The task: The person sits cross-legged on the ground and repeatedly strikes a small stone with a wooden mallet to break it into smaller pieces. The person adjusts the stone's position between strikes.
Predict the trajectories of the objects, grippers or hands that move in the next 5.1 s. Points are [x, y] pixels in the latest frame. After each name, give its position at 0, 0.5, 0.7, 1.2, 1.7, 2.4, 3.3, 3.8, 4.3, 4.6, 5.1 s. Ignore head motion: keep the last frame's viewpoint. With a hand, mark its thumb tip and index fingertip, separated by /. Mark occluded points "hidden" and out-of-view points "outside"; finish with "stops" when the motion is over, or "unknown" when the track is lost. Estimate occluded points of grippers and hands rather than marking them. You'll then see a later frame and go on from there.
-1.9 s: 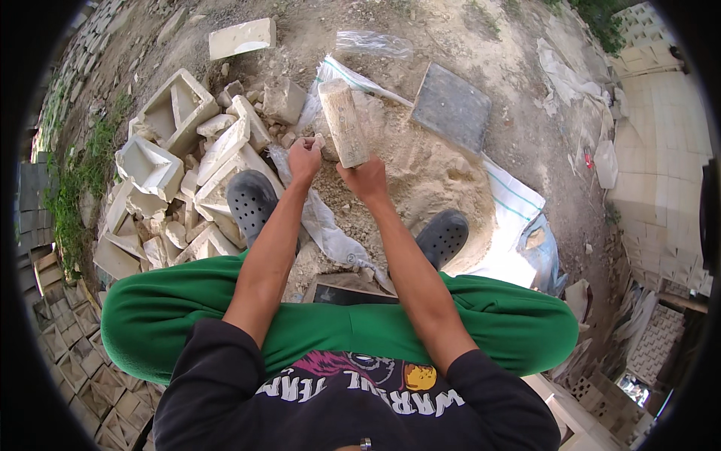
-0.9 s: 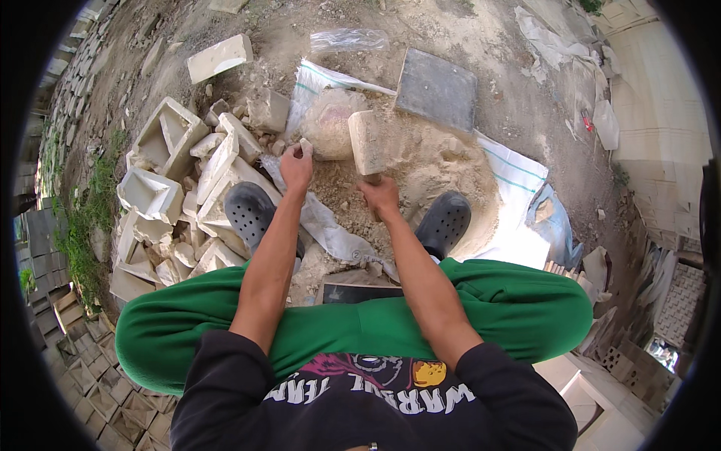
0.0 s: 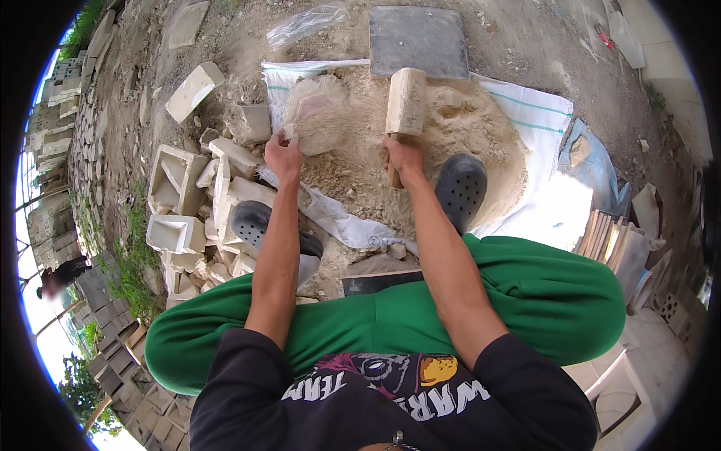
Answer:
small pale stone chunk: [288, 133] [352, 131] [296, 135] [304, 131] [333, 122] [299, 142] [322, 140] [295, 135] [353, 154] [347, 189] [347, 189]
left hand: [297, 133]/[284, 130] [352, 136]/[343, 128] [305, 130]/[292, 125] [312, 126]/[302, 119] [343, 123]/[334, 115] [307, 140]/[296, 137] [328, 142]/[318, 136] [303, 138]/[291, 134] [358, 151]/[351, 140] [321, 128]/[284, 126] [318, 98]/[306, 82]

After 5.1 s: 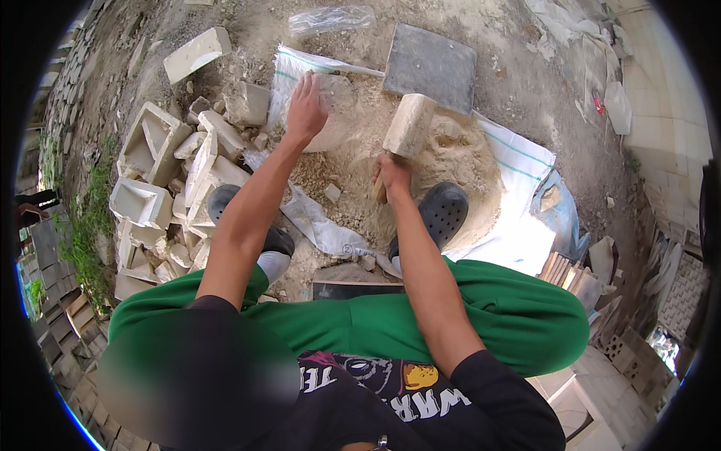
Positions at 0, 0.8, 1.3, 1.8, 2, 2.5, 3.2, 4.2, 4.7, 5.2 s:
wooden mallet: [409, 129] [363, 104] [355, 125] [359, 129] [398, 122] [414, 135] [412, 137] [411, 136] [400, 120] [344, 121]
small pale stone chunk: [332, 193] [332, 193] [332, 193] [332, 193] [332, 193] [332, 193] [332, 193] [306, 123] [310, 120] [312, 120]
left hand: [322, 96]/[315, 77] [313, 147]/[301, 126] [315, 175]/[306, 160] [297, 126]/[280, 115] [343, 118]/[315, 102] [342, 113]/[311, 96] [326, 192]/[328, 177] [311, 132]/[306, 119] [311, 118]/[309, 117] [311, 122]/[308, 121]
right hand: [379, 158]/[379, 163] [356, 150]/[361, 155] [351, 169]/[360, 173] [356, 175]/[363, 177] [381, 162]/[386, 165] [395, 166]/[399, 170] [385, 166]/[389, 173] [384, 166]/[387, 174] [375, 157]/[379, 160] [341, 164]/[349, 168]

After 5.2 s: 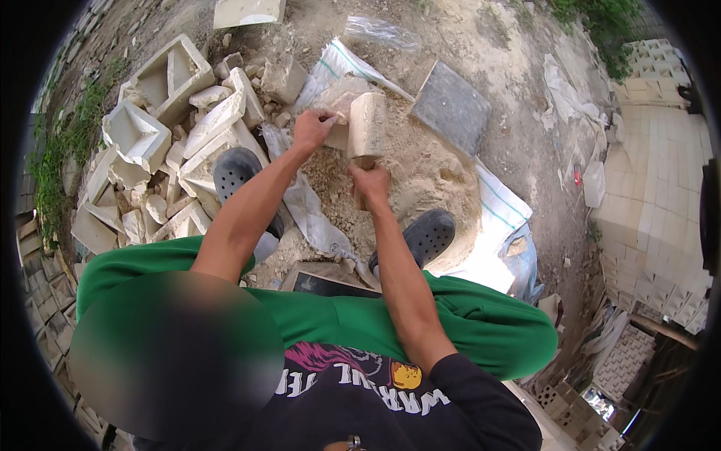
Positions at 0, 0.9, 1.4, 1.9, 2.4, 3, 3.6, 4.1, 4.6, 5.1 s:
wooden mallet: [367, 129] [368, 126] [371, 115] [377, 110] [382, 114] [383, 118] [387, 108] stops
right hand: [352, 167]/[356, 172] [347, 161]/[354, 160] [349, 151]/[359, 153] [348, 151]/[359, 143] [353, 151]/[361, 148] [350, 157]/[361, 151] [356, 148]/[366, 143] [354, 144]/[363, 142] [352, 150]/[366, 144] [358, 150]/[365, 145]

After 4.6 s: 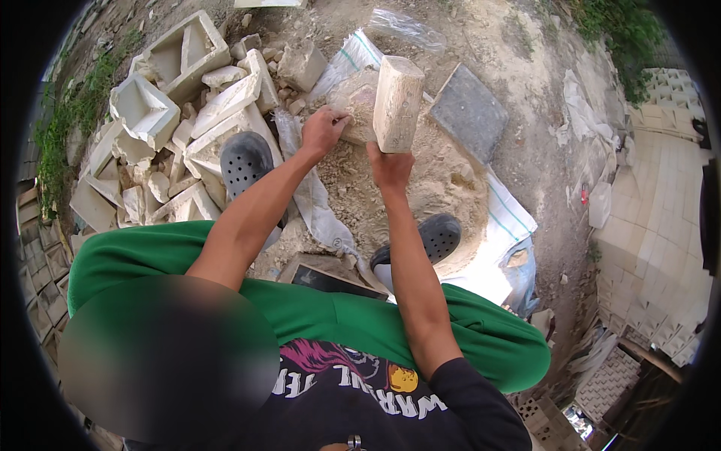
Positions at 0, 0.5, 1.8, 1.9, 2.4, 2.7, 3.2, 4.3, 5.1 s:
wooden mallet: [398, 106] [401, 106] [395, 139] [398, 129] [383, 137] [406, 119] [386, 120] [381, 125] [415, 103]
right hand: [365, 145]/[379, 140] [371, 145]/[378, 141] [371, 168]/[375, 174] [371, 158]/[376, 166] [364, 168]/[372, 174] [371, 154]/[377, 153] [366, 156]/[373, 159] [365, 163]/[372, 167] [375, 143]/[381, 140]

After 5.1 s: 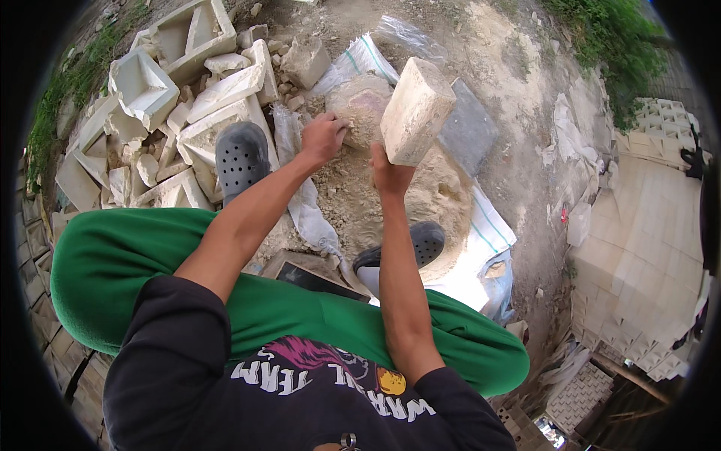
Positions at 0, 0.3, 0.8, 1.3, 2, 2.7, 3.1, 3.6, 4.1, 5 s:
wooden mallet: [415, 113] [374, 135] [373, 129] [394, 117] [382, 131] [395, 109] [375, 126] [368, 127] [370, 138] [369, 139]
left hand: [345, 129]/[348, 125] [344, 127]/[345, 121] [348, 126]/[350, 122] [347, 127]/[348, 122] [344, 127]/[340, 120] [341, 120]/[338, 111] [338, 128]/[335, 123] [340, 127]/[337, 125] [347, 129]/[344, 124] [334, 117]/[332, 114]
right hand: [371, 148]/[377, 145] [359, 171]/[366, 177] [357, 162]/[365, 167] [361, 154]/[368, 153] [362, 168]/[366, 176] [360, 147]/[368, 149] [357, 162]/[362, 169] [357, 164]/[363, 170] [356, 169]/[364, 173] [349, 171]/[355, 179]

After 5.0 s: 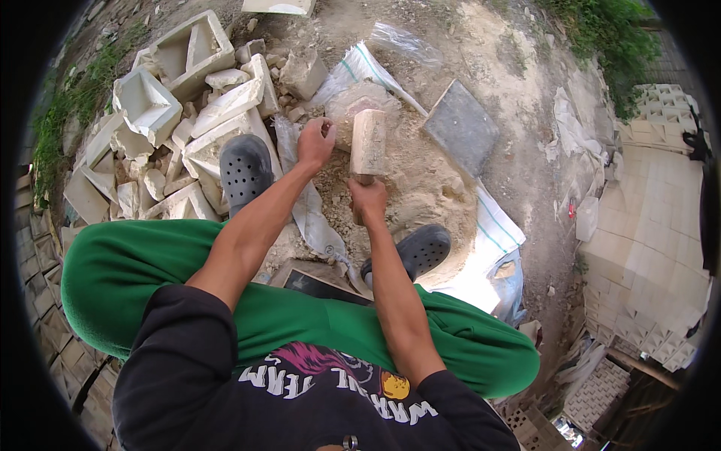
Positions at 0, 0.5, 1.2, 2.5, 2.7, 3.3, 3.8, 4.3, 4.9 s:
wooden mallet: [368, 145] [365, 150] [367, 148] [357, 138] [350, 143] [373, 136] [378, 137] [380, 140] [376, 130]
left hand: [333, 126]/[331, 124] [336, 132]/[335, 126] [343, 139]/[341, 136] [322, 129]/[325, 121] [321, 127]/[324, 121] [328, 129]/[326, 121] [332, 134]/[329, 123] stops
right hand: [351, 179]/[357, 186] [356, 179]/[365, 179] [352, 186]/[358, 190] [347, 172]/[355, 171] [340, 181]/[350, 180] [360, 175]/[367, 181] [365, 173]/[370, 181] [368, 172]/[373, 181] [363, 167]/[369, 175]

